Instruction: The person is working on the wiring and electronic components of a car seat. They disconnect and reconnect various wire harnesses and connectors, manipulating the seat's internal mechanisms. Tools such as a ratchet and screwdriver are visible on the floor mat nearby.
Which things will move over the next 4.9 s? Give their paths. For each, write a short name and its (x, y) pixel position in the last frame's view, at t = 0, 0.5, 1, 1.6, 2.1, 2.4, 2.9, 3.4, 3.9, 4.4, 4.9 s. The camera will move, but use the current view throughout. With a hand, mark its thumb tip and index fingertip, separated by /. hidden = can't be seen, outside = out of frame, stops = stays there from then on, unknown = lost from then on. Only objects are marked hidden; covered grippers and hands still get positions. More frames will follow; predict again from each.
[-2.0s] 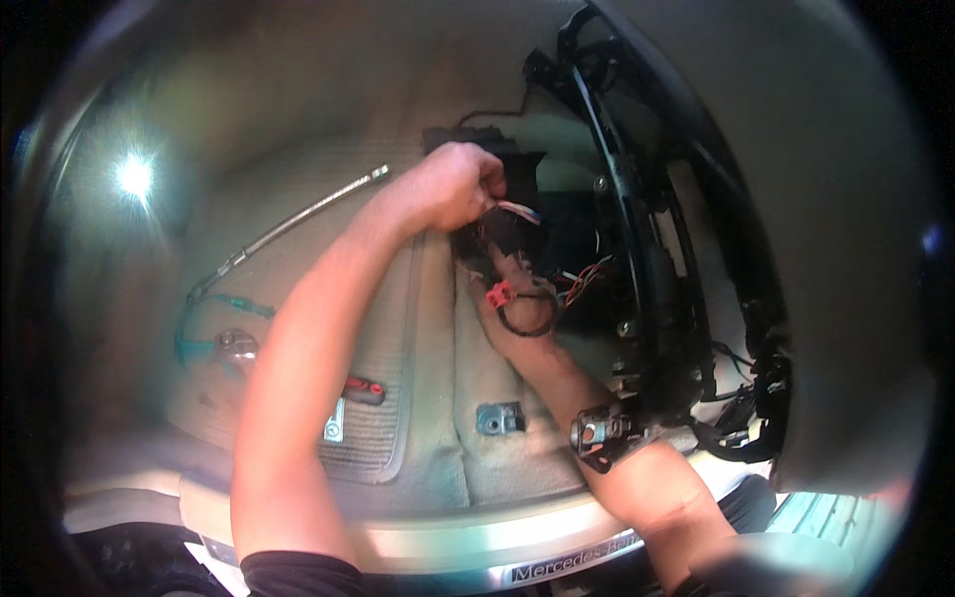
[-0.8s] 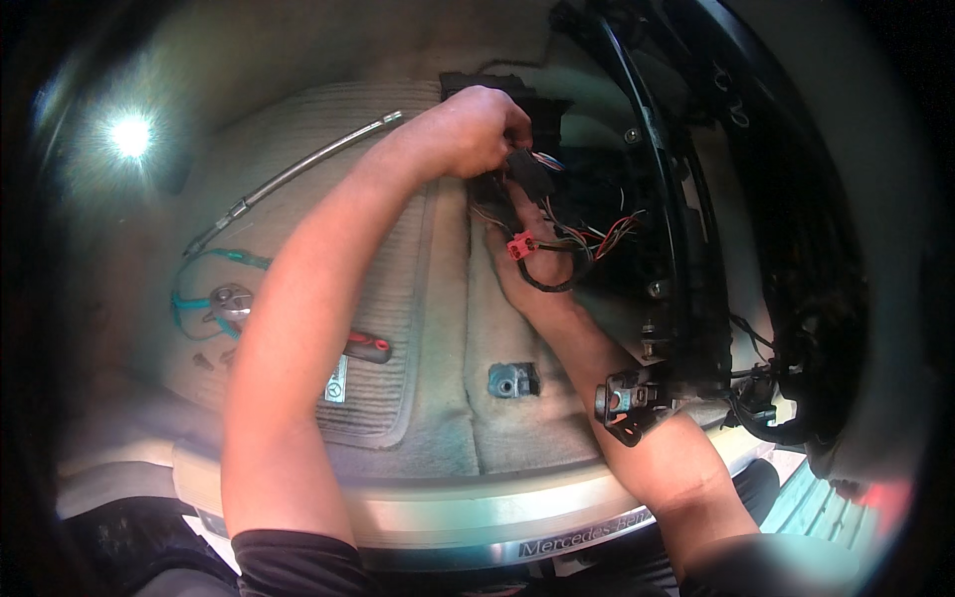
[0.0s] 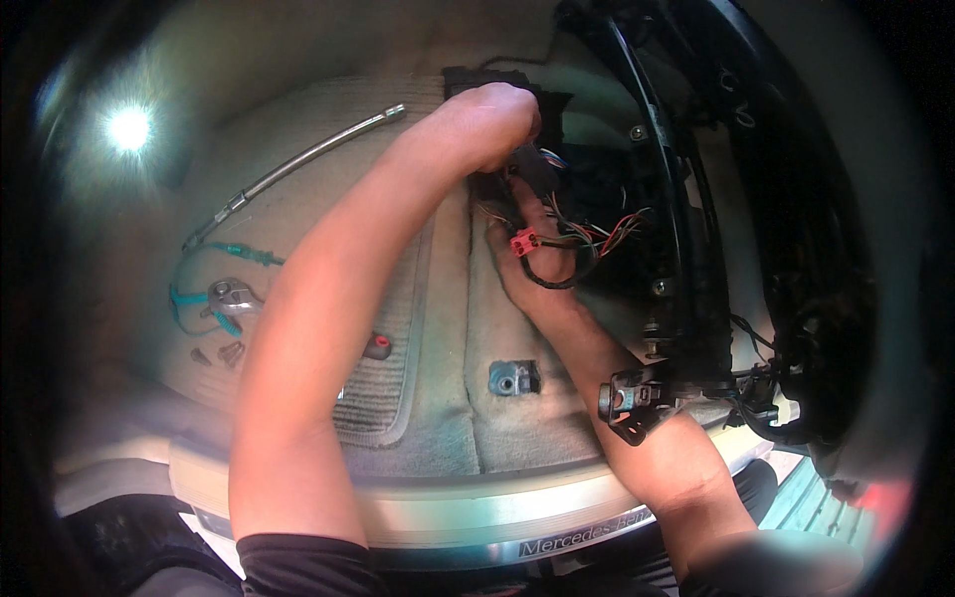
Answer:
left hand: (510, 155)/(518, 146) (520, 152)/(524, 137) (546, 174)/(538, 149) (587, 164)/(577, 149) (559, 139)/(561, 132) (560, 159)/(560, 153) (547, 167)/(546, 152) (567, 207)/(576, 190) (568, 153)/(569, 147) (548, 199)/(572, 184) (525, 208)/(547, 179)
right hand: (499, 234)/(511, 183) (502, 230)/(514, 180) (502, 241)/(508, 198) (502, 233)/(506, 195) (514, 245)/(533, 178) (527, 231)/(535, 184) (516, 245)/(519, 193) (503, 255)/(511, 204) (515, 247)/(519, 196) stops

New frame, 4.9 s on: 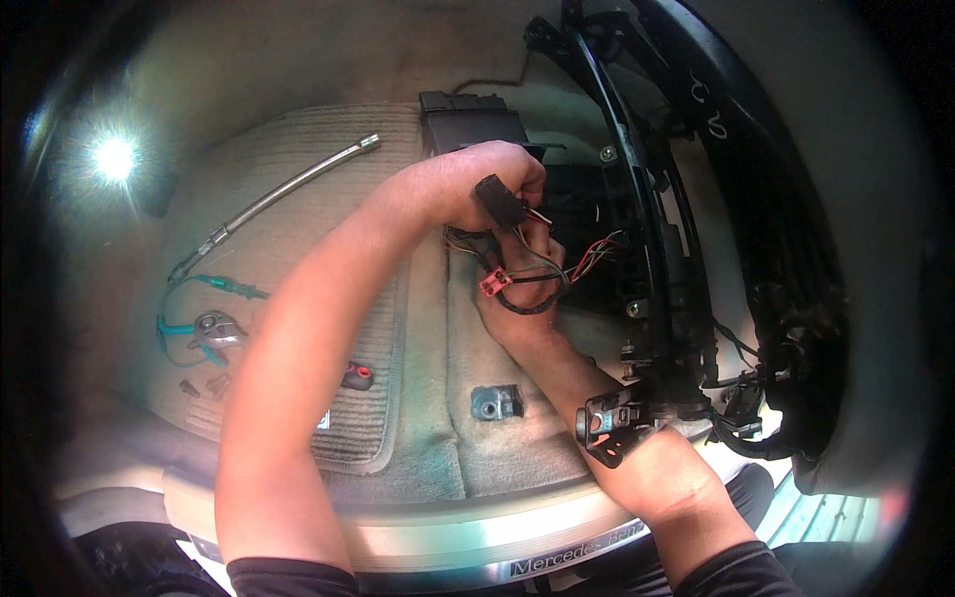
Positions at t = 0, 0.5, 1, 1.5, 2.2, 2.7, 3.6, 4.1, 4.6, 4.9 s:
wiring harness with red and black connectors: (506, 215) (502, 218) (503, 219) (504, 220) (500, 215) (498, 222) (496, 224) stops
left hand: (501, 233)/(521, 202) (514, 214)/(528, 181) (520, 209)/(537, 180) (516, 211)/(531, 181) (507, 190)/(513, 166) (501, 194)/(515, 177) (507, 178)/(514, 164) (508, 200)/(512, 189) (507, 208)/(514, 198) (500, 211)/(507, 203)
right hand: (493, 267)/(493, 216) (491, 266)/(497, 212) (493, 264)/(499, 217) (494, 268)/(500, 217) (489, 277)/(478, 233) (488, 283)/(481, 239) (483, 285)/(477, 239) (480, 286)/(475, 248) (473, 273)/(475, 240) (467, 266)/(457, 242)

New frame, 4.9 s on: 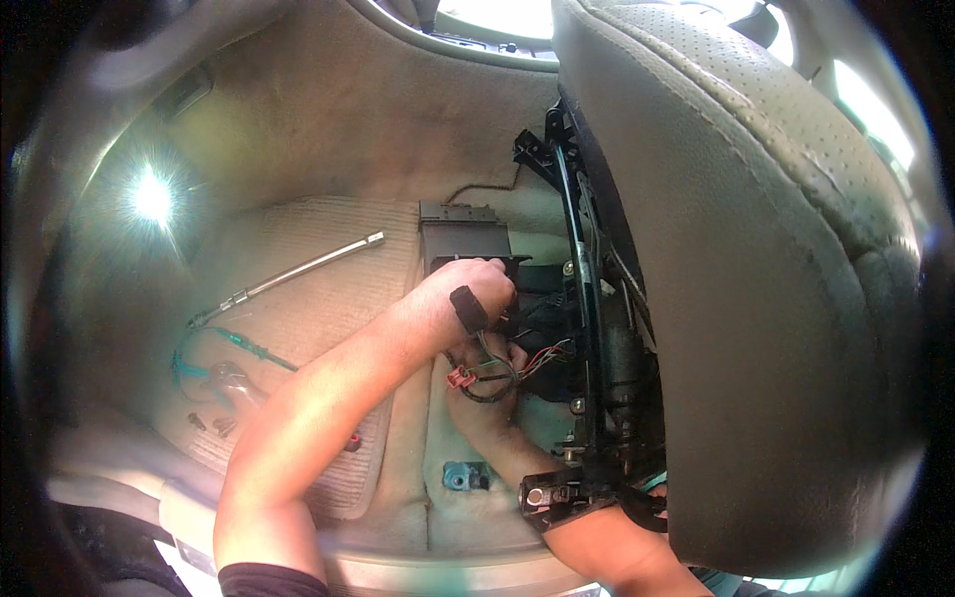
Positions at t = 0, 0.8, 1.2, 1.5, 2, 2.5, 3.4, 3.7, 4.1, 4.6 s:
wiring harness with red and black connectors: (473, 321) (474, 322) (474, 320) (473, 319) (475, 321) (477, 318) (489, 304) (510, 298) (486, 320) (480, 326)
left hand: (485, 308)/(492, 301) (481, 301)/(487, 296) (484, 300)/(489, 291) (483, 300)/(481, 290) (514, 282)/(511, 276) (507, 288)/(510, 283) (508, 294)/(508, 279) (513, 288)/(512, 278) (514, 276)/(511, 268) (514, 277)/(509, 271)
right hand: (449, 357)/(442, 336) (458, 365)/(456, 324) (457, 362)/(456, 323) (458, 362)/(460, 318) (451, 359)/(453, 326) (456, 360)/(460, 323) (453, 360)/(462, 316) (464, 353)/(469, 315) (495, 337)/(512, 302) (485, 351)/(487, 321)

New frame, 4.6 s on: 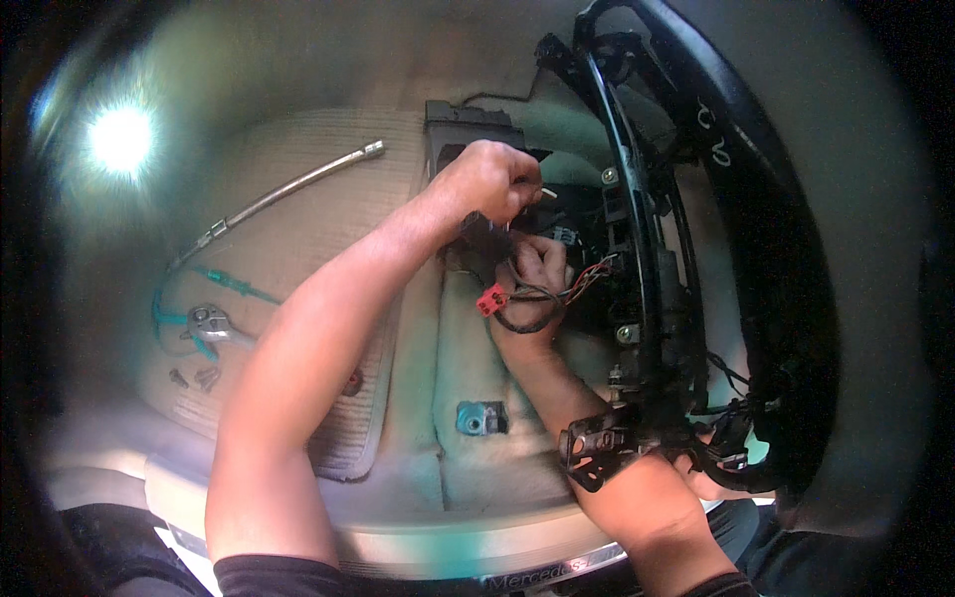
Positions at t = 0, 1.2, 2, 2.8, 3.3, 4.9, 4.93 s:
wiring harness with red and black connectors: (497, 245) (494, 244) (520, 234) (502, 278) (501, 258) stops
left hand: (536, 191)/(530, 184) (523, 205)/(532, 195) (539, 204)/(537, 189) (547, 199)/(554, 187) (534, 177)/(542, 170) (544, 179)/(545, 167) (542, 182)/(545, 170)
right hand: (501, 274)/(505, 239) (499, 279)/(503, 252) (484, 265)/(519, 224) (573, 211)/(536, 184) (539, 217)/(527, 192) (539, 215)/(522, 203) (536, 216)/(520, 204)

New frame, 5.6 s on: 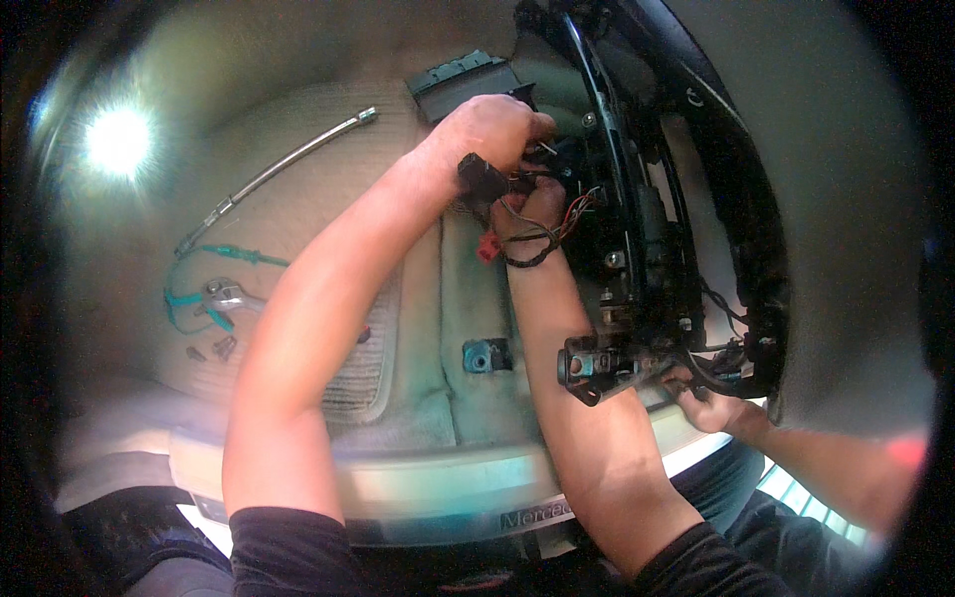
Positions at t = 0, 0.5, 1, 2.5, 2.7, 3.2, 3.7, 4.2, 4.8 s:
wiring harness with red and black connectors: (500, 187) (499, 183) (499, 182) (509, 186) (513, 185) (549, 191) (560, 183) (540, 210) (532, 256)
black electronic control module: (463, 87) (452, 91) (452, 89) (433, 94) (435, 96) (466, 102) stops
left hand: (531, 148)/(534, 134) (522, 133)/(530, 127) (519, 139)/(534, 126) (508, 101)/(524, 82) (513, 109)/(530, 88) (583, 167)/(583, 156) (594, 146)/(601, 132) (558, 130)/(557, 124) (567, 181)/(578, 160)
right hand: (518, 171)/(515, 151) (523, 158)/(515, 144) (522, 157)/(512, 146) (560, 167)/(537, 153) (576, 176)/(553, 166) (561, 155)/(544, 152) (540, 170)/(543, 167) (532, 164)/(533, 161) (514, 163)/(535, 154)

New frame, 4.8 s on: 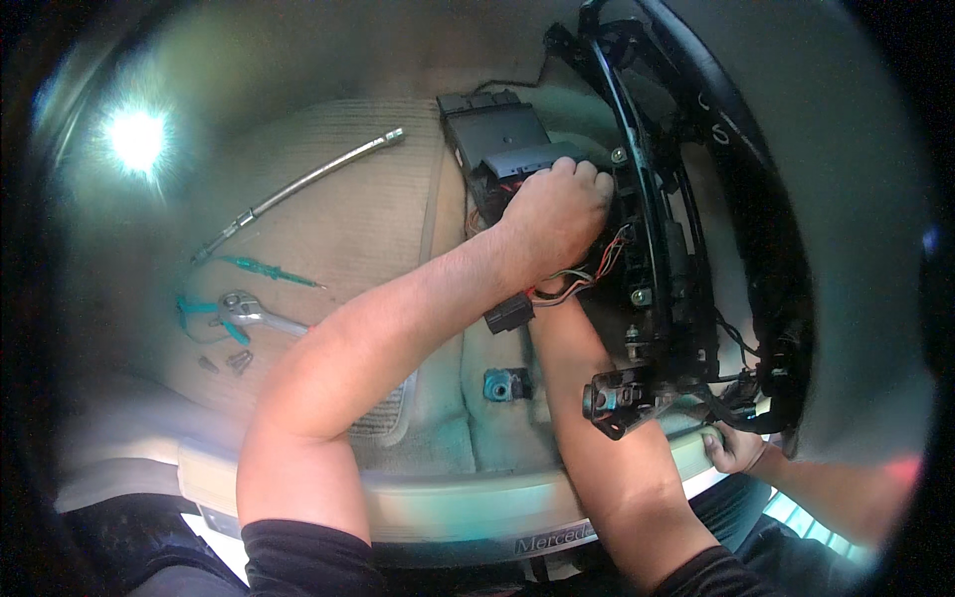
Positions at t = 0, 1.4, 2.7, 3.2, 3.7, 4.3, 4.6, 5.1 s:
wiring harness with red and black connectors: (546, 284) (522, 218) (546, 234) (532, 226) (528, 210) (530, 210) (525, 209) (529, 235)
left hand: (584, 211)/(594, 190) (560, 165)/(559, 161) (602, 169)/(592, 152) (561, 181)/(558, 175) (562, 172)/(561, 167) (575, 164)/(561, 165) (579, 168)/(555, 170) (561, 187)/(563, 180)
right hand: (529, 191)/(549, 181) (568, 186)/(550, 188) (569, 206)/(561, 212) (546, 204)/(553, 211) (517, 196)/(540, 189) (556, 206)/(560, 203) (544, 207)/(548, 203) (538, 194)/(543, 189)

